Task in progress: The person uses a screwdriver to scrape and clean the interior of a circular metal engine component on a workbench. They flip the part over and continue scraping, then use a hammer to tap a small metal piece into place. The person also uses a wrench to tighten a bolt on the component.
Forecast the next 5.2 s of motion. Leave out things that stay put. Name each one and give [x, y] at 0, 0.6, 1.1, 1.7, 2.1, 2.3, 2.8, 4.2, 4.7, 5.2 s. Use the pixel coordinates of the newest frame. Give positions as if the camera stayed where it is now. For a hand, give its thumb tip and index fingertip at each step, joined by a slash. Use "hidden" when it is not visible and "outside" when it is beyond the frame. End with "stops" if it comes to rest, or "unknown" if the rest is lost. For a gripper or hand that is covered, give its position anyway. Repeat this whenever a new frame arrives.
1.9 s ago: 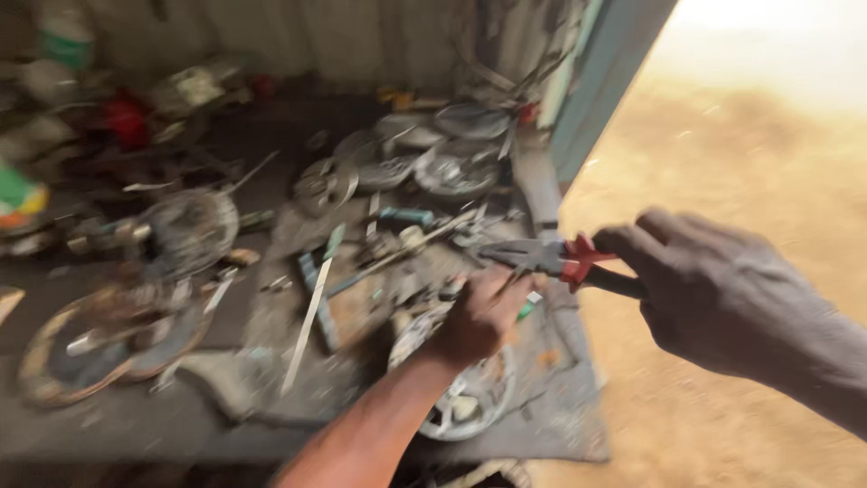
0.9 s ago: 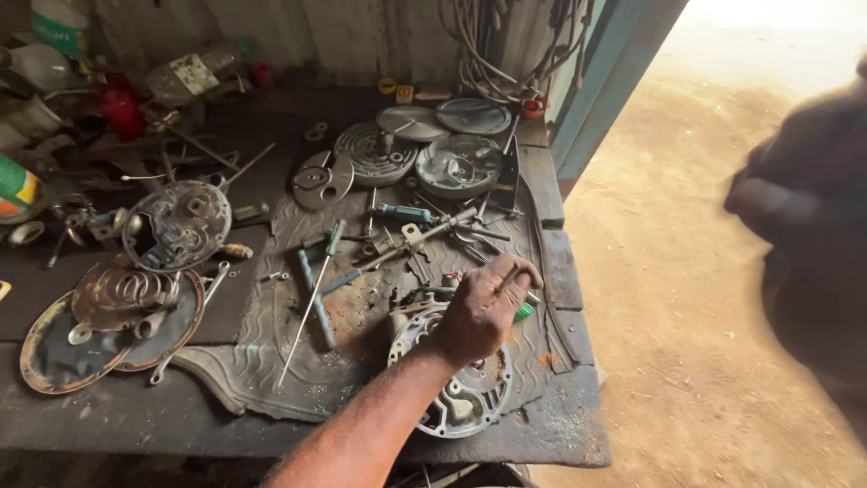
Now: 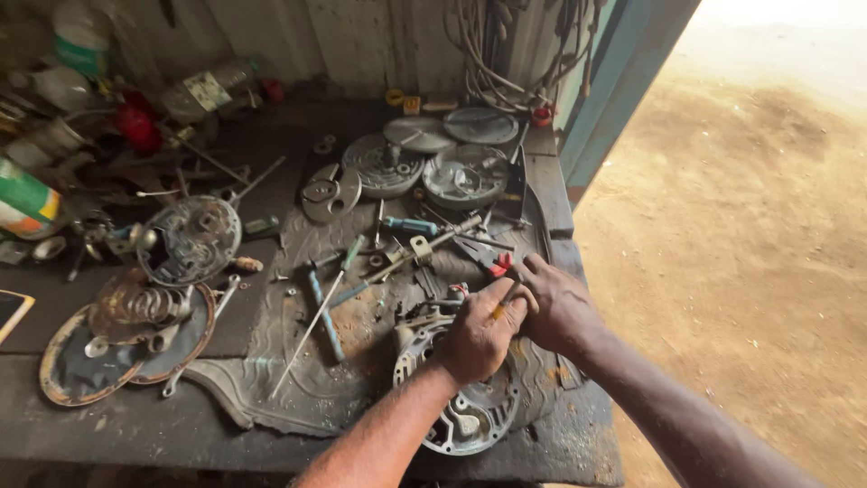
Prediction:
green screwdriver handle: [545, 290] [563, 269] [533, 250] [532, 239] [539, 238] [540, 236] [534, 240] [486, 253] [483, 266] [460, 279]
right hand: [509, 313]/[506, 289] [560, 284]/[562, 232] [535, 268]/[555, 184] [531, 260]/[566, 182] [536, 261]/[567, 184] [540, 244]/[564, 184] [555, 231]/[562, 198] [517, 274]/[559, 189] [497, 260]/[526, 222] [496, 279]/[499, 238]

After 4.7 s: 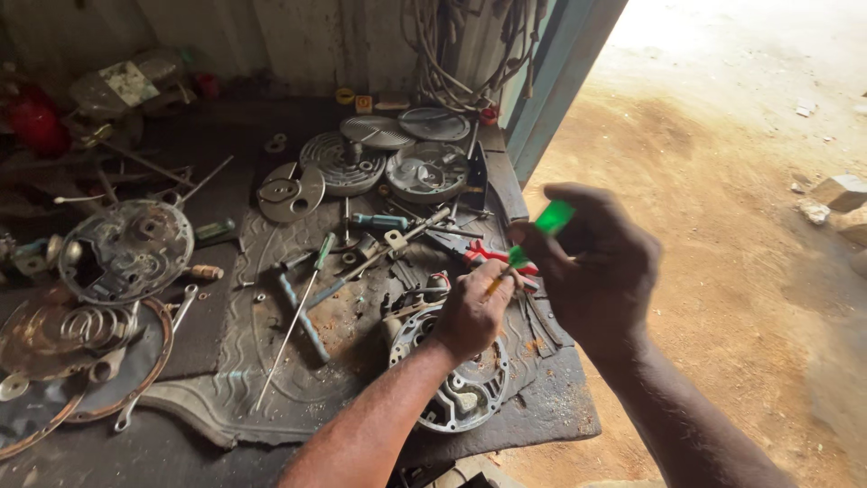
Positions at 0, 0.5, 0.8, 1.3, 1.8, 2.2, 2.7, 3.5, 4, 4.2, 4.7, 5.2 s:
green screwdriver handle: [545, 228] [527, 245] [512, 260] [515, 249] [522, 251] [527, 241] [519, 226] [517, 225] [494, 252] [503, 266] [505, 240] [498, 258]
left hand: [508, 277]/[518, 281] [509, 276]/[514, 277] [510, 281]/[519, 269] [500, 285]/[510, 280] [509, 287]/[518, 277] [510, 274]/[520, 266] [506, 275]/[510, 274] [498, 291]/[503, 275] [499, 282]/[487, 277] stops
right hand: [513, 235]/[540, 197] [516, 251]/[515, 214] [547, 217]/[520, 242] [536, 198]/[527, 242] [537, 202]/[532, 234] [539, 180]/[542, 229] [539, 194]/[529, 231] [519, 167]/[522, 227] [480, 175]/[485, 200] [510, 187]/[492, 231] [496, 211]/[500, 202] [491, 216]/[493, 183]

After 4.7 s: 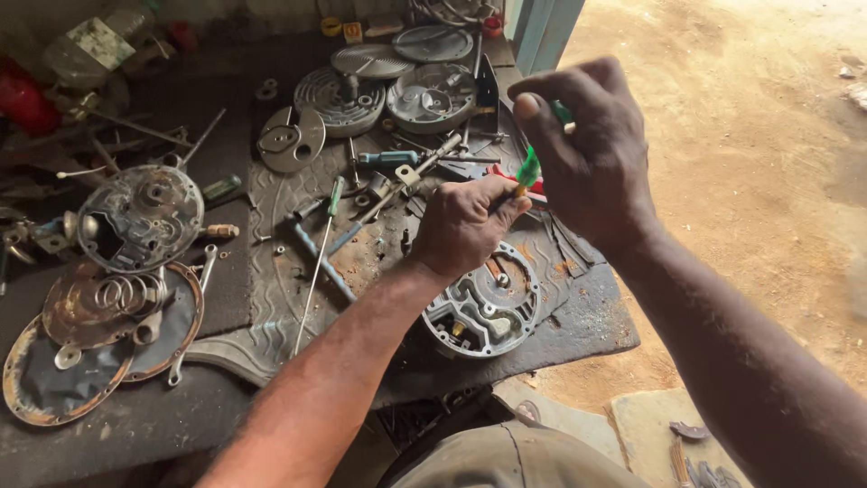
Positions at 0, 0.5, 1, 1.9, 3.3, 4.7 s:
green screwdriver handle: [539, 149] [533, 170] [527, 161] [550, 157] [556, 159] [569, 160]
left hand: [526, 200]/[521, 197] [532, 206]/[519, 198] [526, 206]/[519, 208] [539, 211]/[520, 204] stops
right hand: [529, 116]/[531, 108] [523, 124]/[523, 85] [536, 132]/[518, 108] [555, 120]/[541, 88] [546, 134]/[539, 98] [548, 187]/[547, 121]

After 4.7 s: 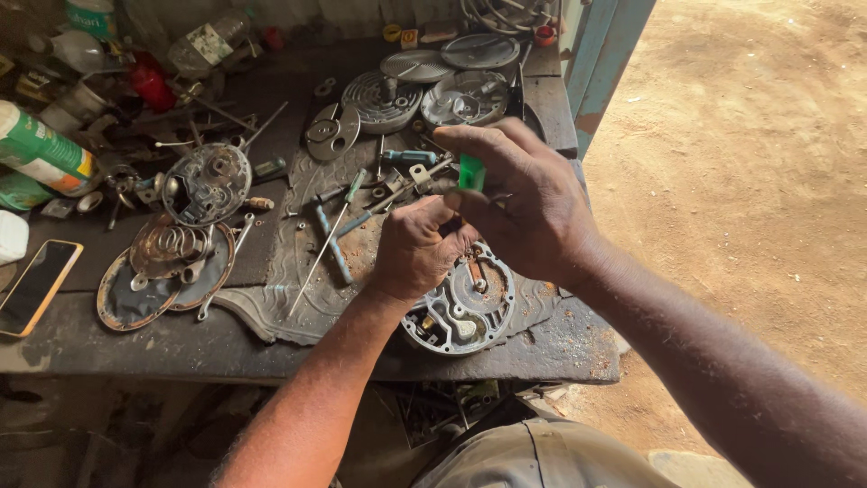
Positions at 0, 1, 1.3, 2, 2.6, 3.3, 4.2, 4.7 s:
green screwdriver handle: [471, 172] [440, 149] [449, 200] [446, 183] [443, 170] [446, 155] [430, 149] [455, 166]
left hand: [484, 226]/[477, 211] [483, 221]/[464, 207] [476, 223]/[469, 207] [482, 232]/[472, 211] [474, 216]/[450, 214] [471, 218]/[445, 215] [463, 217]/[448, 205] [463, 236]/[448, 227]
right hand: [454, 196]/[445, 134] [396, 126]/[439, 176] [404, 108]/[442, 167] [395, 101]/[418, 152] [415, 140]/[418, 114] [410, 156]/[409, 121] [403, 164]/[394, 113] [409, 181]/[431, 145]

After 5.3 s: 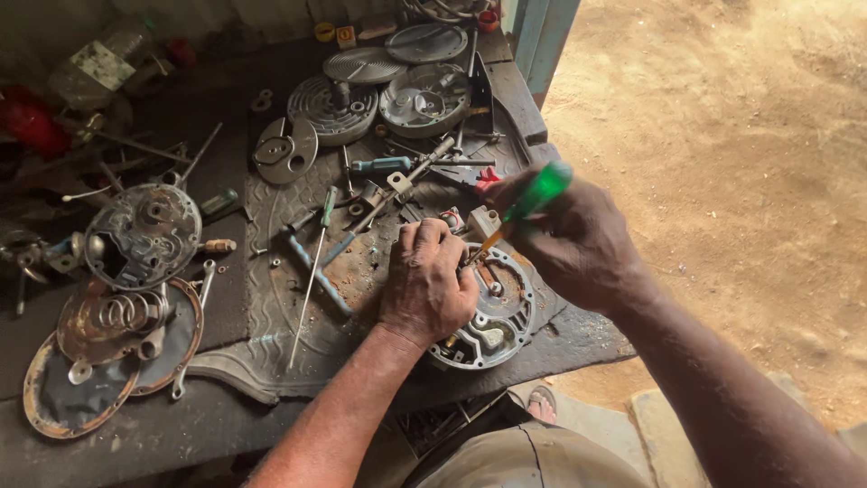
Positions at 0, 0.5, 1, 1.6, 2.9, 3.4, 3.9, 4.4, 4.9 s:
green screwdriver handle: [539, 191] [663, 255] [626, 229] [656, 195] [671, 397] [655, 376] [501, 176] [625, 406] [688, 320]
yellow-sleeved screwdriver shaft: [489, 243] [556, 265] [545, 244] [558, 231] [556, 325] [549, 310] [502, 260] [537, 315] [559, 286]
small rusty metal lever: [489, 279] [489, 279] [489, 279] [489, 279] hidden hidden hidden hidden [450, 230]
left hand: [460, 267]/[457, 254] [462, 264]/[459, 256] [493, 257]/[487, 252] [464, 248]/[466, 245] [494, 289]/[505, 281] [497, 284]/[497, 279] [495, 284]/[495, 278] [486, 251]/[489, 247] [438, 218]/[447, 214]
right hand: [503, 220]/[500, 190] [607, 265]/[612, 243] [576, 246]/[581, 224] [610, 208]/[617, 191] [604, 383]/[608, 379] [594, 363]/[595, 351] [489, 214]/[500, 217] [563, 379]/[559, 372] [634, 311]/[628, 297]

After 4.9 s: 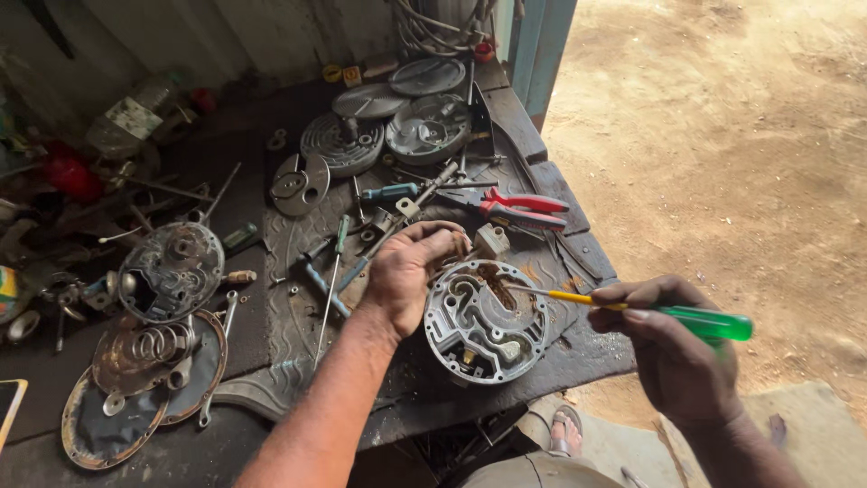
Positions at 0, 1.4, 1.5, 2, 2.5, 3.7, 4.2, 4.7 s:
green screwdriver handle: [698, 324] [623, 301] [623, 299] [636, 239] [657, 238] [643, 244] [732, 215] [807, 195]
yellow-sleeved screwdriver shaft: [566, 296] [532, 265] [531, 261] [541, 253] [556, 250] [536, 252] [641, 277] [737, 294]
round aluminium engine housing: [485, 320] [497, 312] [499, 308] [498, 310] [504, 308] [496, 314] [482, 325] [539, 279]
small rusty metal lever: [458, 245] [371, 258] stops
left hand: [445, 234]/[453, 230] [483, 270]/[475, 265] [487, 268]/[479, 264] [488, 271]/[481, 264] [480, 270]/[482, 265] [471, 259]/[466, 265] [449, 318]/[414, 312] [525, 255]/[496, 218]
right hand: [643, 317]/[635, 304] [573, 302]/[571, 295] [575, 296]/[572, 289] [596, 242]/[591, 236] [607, 244]/[603, 235] [594, 242]/[590, 235] [676, 210]/[668, 211] [751, 202]/[745, 206]

